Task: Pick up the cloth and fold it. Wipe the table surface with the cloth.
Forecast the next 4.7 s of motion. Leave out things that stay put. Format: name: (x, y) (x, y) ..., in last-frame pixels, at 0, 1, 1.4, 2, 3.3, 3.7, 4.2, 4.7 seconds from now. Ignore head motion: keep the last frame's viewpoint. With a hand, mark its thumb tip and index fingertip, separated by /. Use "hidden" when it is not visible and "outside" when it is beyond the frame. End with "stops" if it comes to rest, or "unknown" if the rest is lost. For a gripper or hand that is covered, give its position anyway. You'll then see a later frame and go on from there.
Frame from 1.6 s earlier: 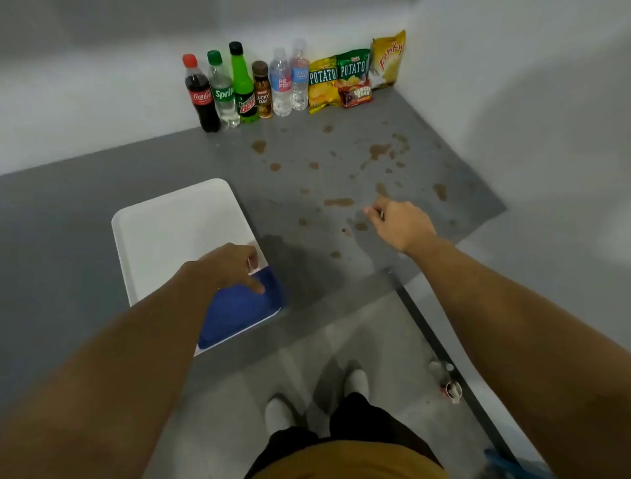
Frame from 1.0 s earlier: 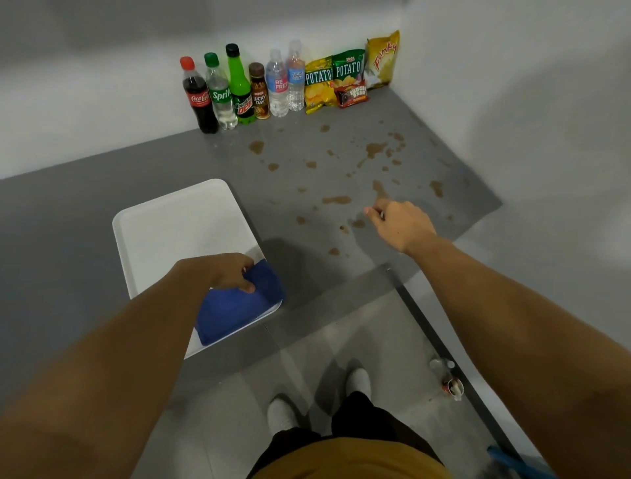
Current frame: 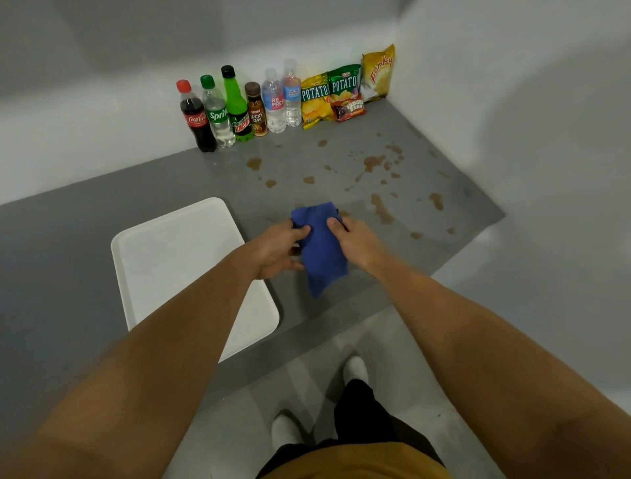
blue cloth: (321, 245) (326, 257) (323, 257) (331, 228) (357, 232) (388, 215) (374, 221) (403, 223)
left hand: (311, 227)/(317, 223) (279, 215)/(278, 226) (281, 215)/(278, 218) (288, 219)/(286, 212) (321, 237)/(312, 218) (321, 235)/(312, 215) (322, 236)/(313, 216) (344, 223)/(335, 210)
right hand: (328, 217)/(326, 230) (326, 233)/(331, 236) (315, 253)/(320, 233) (318, 227)/(320, 208) (340, 234)/(345, 214) (372, 213)/(379, 197) (357, 220)/(363, 202) (386, 222)/(396, 205)

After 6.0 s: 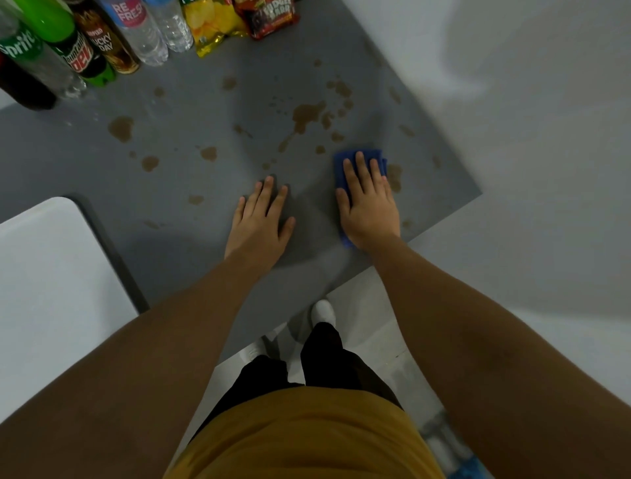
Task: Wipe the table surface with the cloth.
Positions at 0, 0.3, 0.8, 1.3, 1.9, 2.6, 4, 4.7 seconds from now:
blue cloth: (362, 196) (386, 208) (393, 187) (398, 200) (439, 191) (432, 178) (365, 192) (353, 181)
left hand: (290, 218)/(279, 186) (308, 207)/(298, 179) (326, 204)/(316, 170) (326, 205)/(315, 171) (326, 204)/(315, 172) (325, 204)/(314, 170) (315, 202)/(301, 172) (300, 207)/(288, 180)
right hand: (342, 188)/(353, 162) (364, 202)/(381, 176) (372, 179)/(384, 153) (374, 192)/(391, 165) (421, 182)/(442, 159) (415, 167)/(430, 144) (341, 189)/(352, 159) (330, 177)/(342, 147)

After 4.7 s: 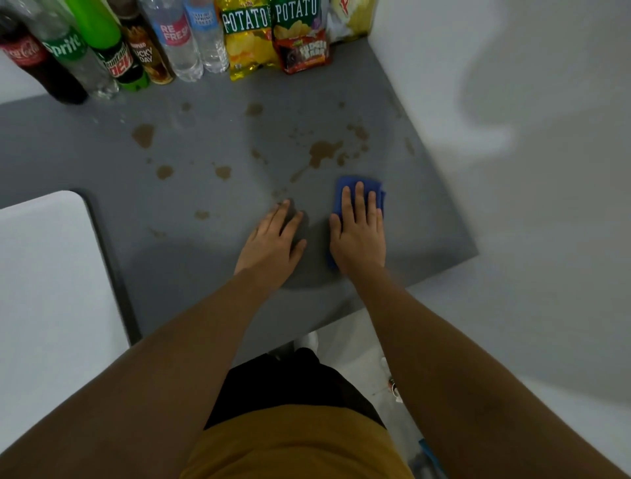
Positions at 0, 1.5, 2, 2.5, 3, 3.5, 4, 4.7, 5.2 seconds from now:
blue cloth: (357, 222) (288, 230) (302, 207) (268, 187) (261, 234) (231, 215) (191, 242) (182, 248) (199, 212)
left hand: (302, 240)/(294, 211) (303, 236)/(288, 201) (324, 208)/(307, 177) (290, 186)/(273, 157) (282, 235)/(266, 202) (255, 216)/(238, 185) (213, 243)/(194, 211) (204, 249)/(184, 217) (221, 212)/(206, 180)
right hand: (335, 215)/(351, 189) (376, 199)/(375, 175) (375, 199)/(374, 175) (374, 199)/(374, 177) (358, 202)/(359, 178) (300, 220)/(299, 194) stops

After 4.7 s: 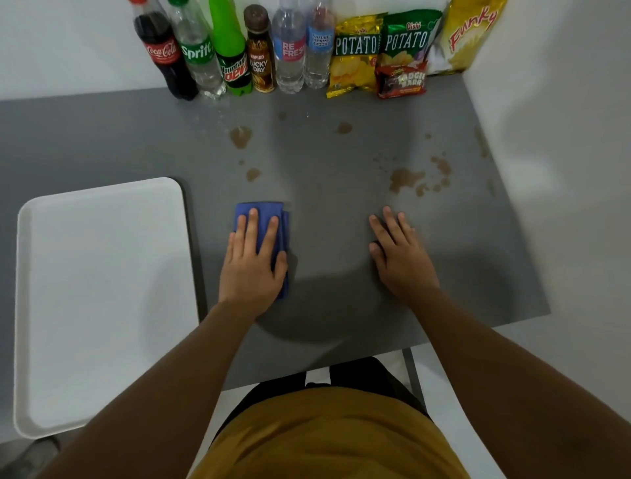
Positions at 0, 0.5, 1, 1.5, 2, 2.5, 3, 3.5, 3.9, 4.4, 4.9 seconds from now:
blue cloth: (260, 249) (281, 217) (243, 217) (277, 223) (236, 169) (234, 186) (253, 159) (212, 147) (248, 148) (254, 136) (277, 163)
left hand: (280, 254)/(268, 219) (302, 222)/(293, 189) (262, 219)/(249, 185) (294, 230)/(288, 195) (256, 173)/(244, 143) (252, 191)/(241, 159) (270, 164)/(265, 133) (231, 148)/(217, 119) (266, 151)/(260, 120) (272, 137)/(261, 107) (292, 170)/(292, 139)
right hand: (375, 244)/(377, 217) (375, 244)/(377, 217) (370, 239)/(377, 214) (350, 223)/(354, 198) (343, 223)/(346, 197) stops

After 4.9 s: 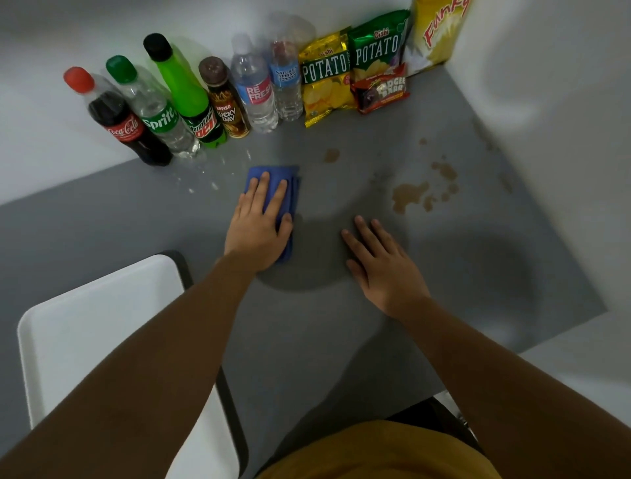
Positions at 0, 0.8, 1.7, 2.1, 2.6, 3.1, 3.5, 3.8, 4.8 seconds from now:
blue cloth: (269, 211) (320, 196) (331, 185) (364, 204) (383, 186) (376, 208) (413, 201) (403, 221) (425, 204)
left hand: (286, 215)/(278, 182) (340, 194)/(332, 165) (280, 188)/(271, 163) (281, 189)/(276, 163) (282, 189)/(276, 165) (313, 193)/(306, 171) (330, 199)/(319, 174) (330, 201)/(319, 175) (355, 196)/(344, 170)
right hand: (351, 260)/(350, 232) (352, 257)/(350, 233) (307, 186)/(319, 155) (339, 203)/(359, 174) (361, 179)/(371, 153) (351, 207)/(361, 177) (393, 195)/(399, 168) (376, 216)/(390, 187) (401, 200)/(407, 172)

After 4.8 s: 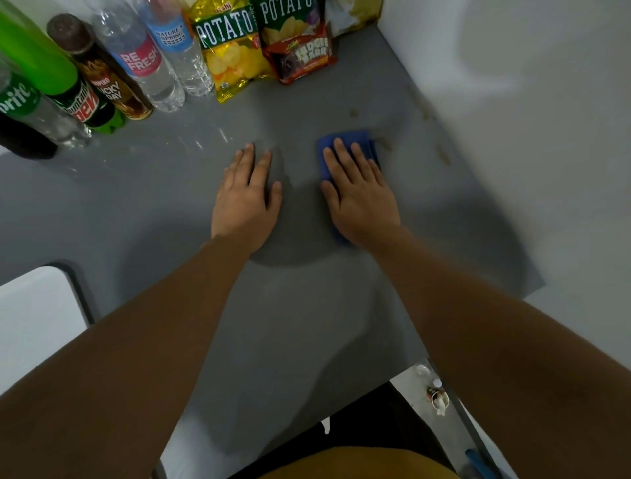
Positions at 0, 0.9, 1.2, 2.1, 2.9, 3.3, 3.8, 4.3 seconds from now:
blue cloth: (354, 185) (373, 175) (410, 180) (439, 191) (417, 189) (354, 149) (389, 155) (385, 113)
left hand: (274, 181)/(262, 151) (302, 182)/(286, 150) (301, 181)/(286, 149) (301, 181)/(286, 149) (299, 175)/(286, 146) (306, 166)/(293, 136) stops
right hand: (327, 182)/(333, 150) (347, 171)/(354, 141) (389, 172)/(402, 142) (416, 186)/(437, 156) (392, 184)/(411, 155) (329, 151)/(333, 120) (363, 145)/(380, 116) (362, 106)/(373, 78)

